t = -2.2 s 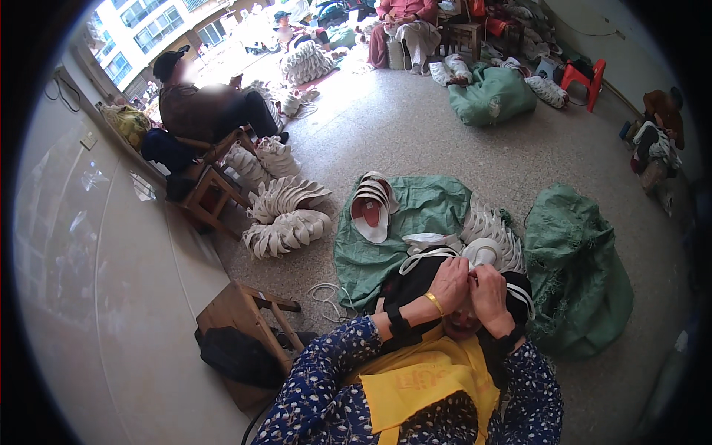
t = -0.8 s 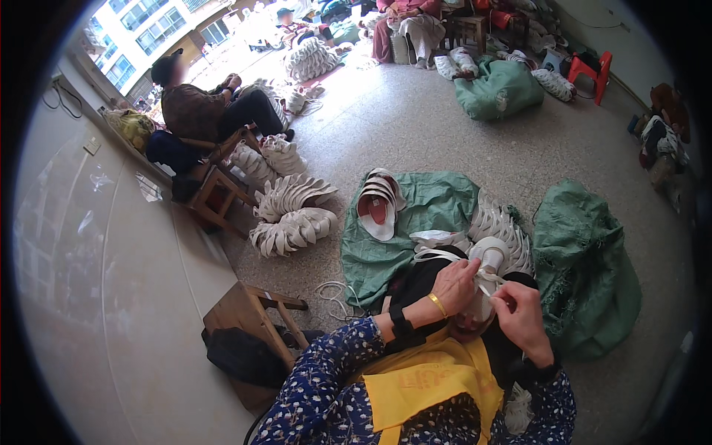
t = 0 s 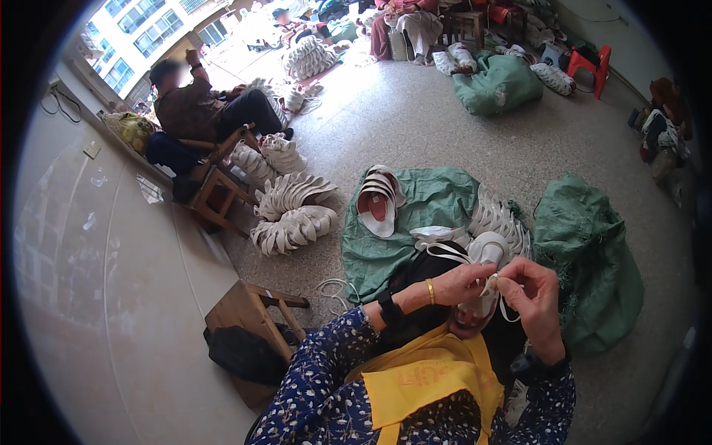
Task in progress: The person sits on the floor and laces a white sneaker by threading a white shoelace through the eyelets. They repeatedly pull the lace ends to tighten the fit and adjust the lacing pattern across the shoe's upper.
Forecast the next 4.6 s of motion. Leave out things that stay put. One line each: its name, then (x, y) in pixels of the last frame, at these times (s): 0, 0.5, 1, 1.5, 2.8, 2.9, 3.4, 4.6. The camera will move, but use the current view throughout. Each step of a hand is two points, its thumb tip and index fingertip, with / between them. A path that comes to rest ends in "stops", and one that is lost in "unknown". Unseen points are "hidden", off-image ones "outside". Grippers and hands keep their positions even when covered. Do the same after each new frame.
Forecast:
left hand: (482, 290)/(495, 277) (476, 261)/(484, 272) (356, 211)/(360, 226) (416, 253)/(408, 243) (473, 275)/(470, 267) (474, 276)/(473, 267) (473, 281)/(466, 276) (465, 282)/(462, 279)
right hand: (500, 280)/(499, 285) (554, 259)/(548, 268) (575, 317)/(573, 327) (567, 321)/(565, 319) (529, 330)/(530, 336) (536, 337)/(536, 341) (499, 276)/(503, 277) (490, 284)/(496, 271)

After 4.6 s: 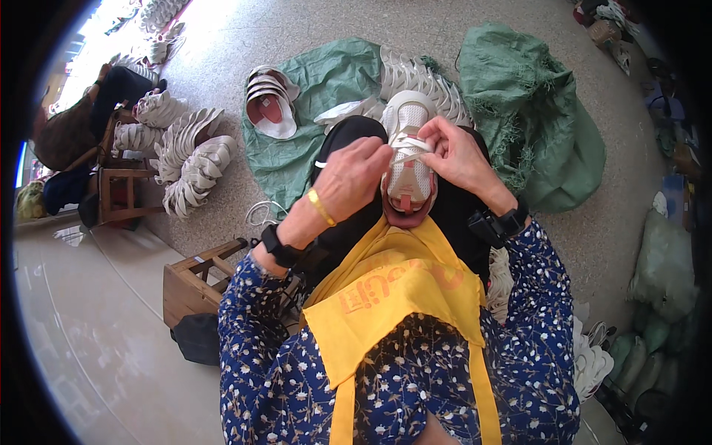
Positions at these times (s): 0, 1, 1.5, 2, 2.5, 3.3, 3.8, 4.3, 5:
left hand: (386, 164)/(380, 162) (391, 172)/(384, 172) (387, 166)/(383, 158) (381, 157)/(376, 149) (377, 160)/(373, 154) (374, 158)/(370, 152) (374, 159)/(370, 153) (375, 161)/(370, 155) (365, 170)/(364, 166)
right hand: (422, 156)/(424, 138) (431, 159)/(439, 153) (426, 154)/(427, 147) (425, 156)/(427, 149) (434, 157)/(435, 155) (438, 160)/(438, 159) (439, 161)/(439, 159) (446, 156)/(447, 154) (461, 173)/(463, 171)

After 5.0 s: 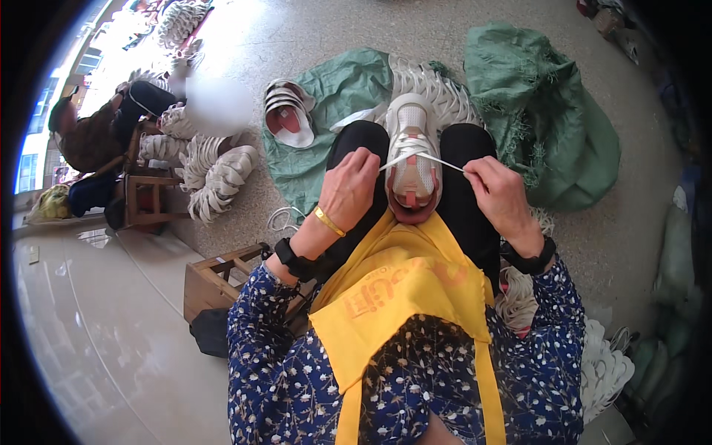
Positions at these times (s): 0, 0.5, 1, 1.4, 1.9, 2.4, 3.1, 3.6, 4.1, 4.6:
left hand: (375, 172)/(373, 168) (360, 163)/(357, 158) (314, 180)/(312, 176) (301, 171)/(299, 169) (303, 182)/(301, 182) (304, 183)/(302, 183) (252, 180)/(249, 180) (220, 180)/(216, 181) (221, 181)/(218, 181) (226, 136)/(226, 139)
right hand: (470, 172)/(471, 169) (488, 162)/(489, 159) (543, 173)/(542, 171) (537, 167)/(536, 165) (527, 176)/(528, 173) (541, 172)/(542, 169) (549, 173)/(548, 169) (562, 178)/(562, 176) (572, 185)/(572, 182) (550, 163)/(552, 170)

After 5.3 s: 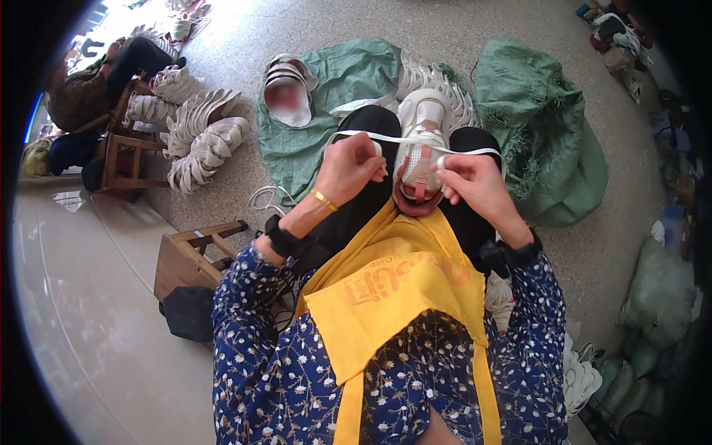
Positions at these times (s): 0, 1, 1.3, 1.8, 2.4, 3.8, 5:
white shoelace: (423, 140) (425, 139) (428, 141) (426, 142) (426, 141) (437, 146) (428, 142)
left hand: (380, 158)/(372, 161) (401, 141)/(391, 139) (406, 144)/(400, 141) (404, 145)/(392, 140) (401, 143)/(391, 134) (436, 160)/(415, 140) (411, 164)/(407, 144)
right hand: (439, 170)/(433, 170) (463, 163)/(464, 161) (461, 157)/(462, 155) (454, 155)/(457, 152) (452, 157)/(460, 147) (457, 169)/(451, 161) (448, 160)/(450, 155)

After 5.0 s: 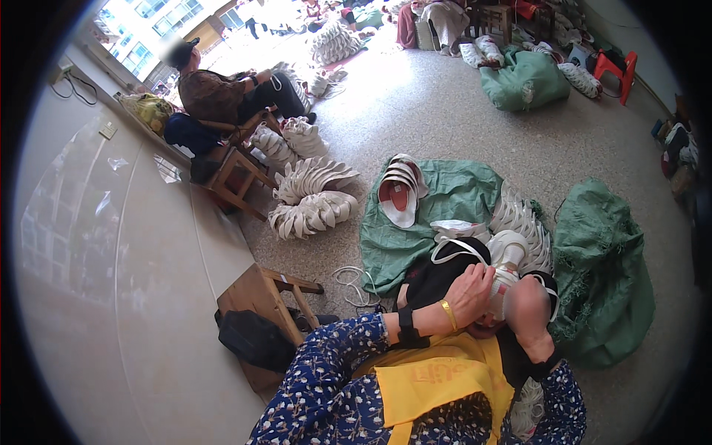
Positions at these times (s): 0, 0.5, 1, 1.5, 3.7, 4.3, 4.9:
left hand: (485, 292)/(488, 275) (485, 289)/(486, 272) (486, 286)/(485, 273) (487, 283)/(485, 274) (509, 288)/(515, 277) (454, 249)/(447, 255) (485, 279)/(480, 269)
right hand: (515, 295)/(517, 292) (493, 283)/(496, 282) (490, 280)/(493, 279) (491, 279)/(496, 278) (535, 260)/(528, 262) (595, 336)/(594, 342) (537, 307)/(535, 302)

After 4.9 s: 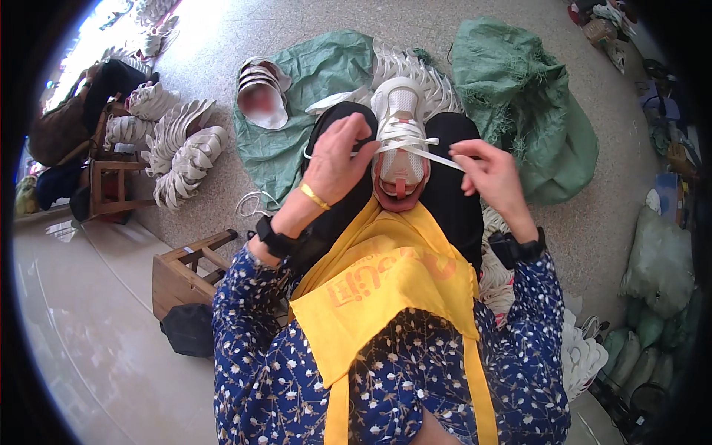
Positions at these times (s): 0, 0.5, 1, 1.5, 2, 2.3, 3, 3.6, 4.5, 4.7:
white shoelace: (404, 141) (405, 141) (404, 141) (403, 145) (401, 144) (401, 141) (405, 142) (408, 143) (391, 134) (395, 134)
left hand: (374, 144)/(363, 135) (386, 142)/(376, 135) (382, 147)/(374, 141) (362, 179)/(356, 174) (362, 171)/(354, 168) (365, 162)/(359, 159) (361, 161)/(354, 159) (365, 178)/(363, 174) (385, 136)/(385, 130) (385, 133)/(391, 123)
right hand: (458, 156)/(454, 151) (433, 168)/(436, 169) (431, 167)/(435, 166) (438, 168)/(440, 171) (436, 169)/(440, 170) (436, 180)/(441, 177) (442, 177)/(444, 174) (436, 156)/(440, 151) (396, 142)/(399, 131) (399, 135)/(402, 121)

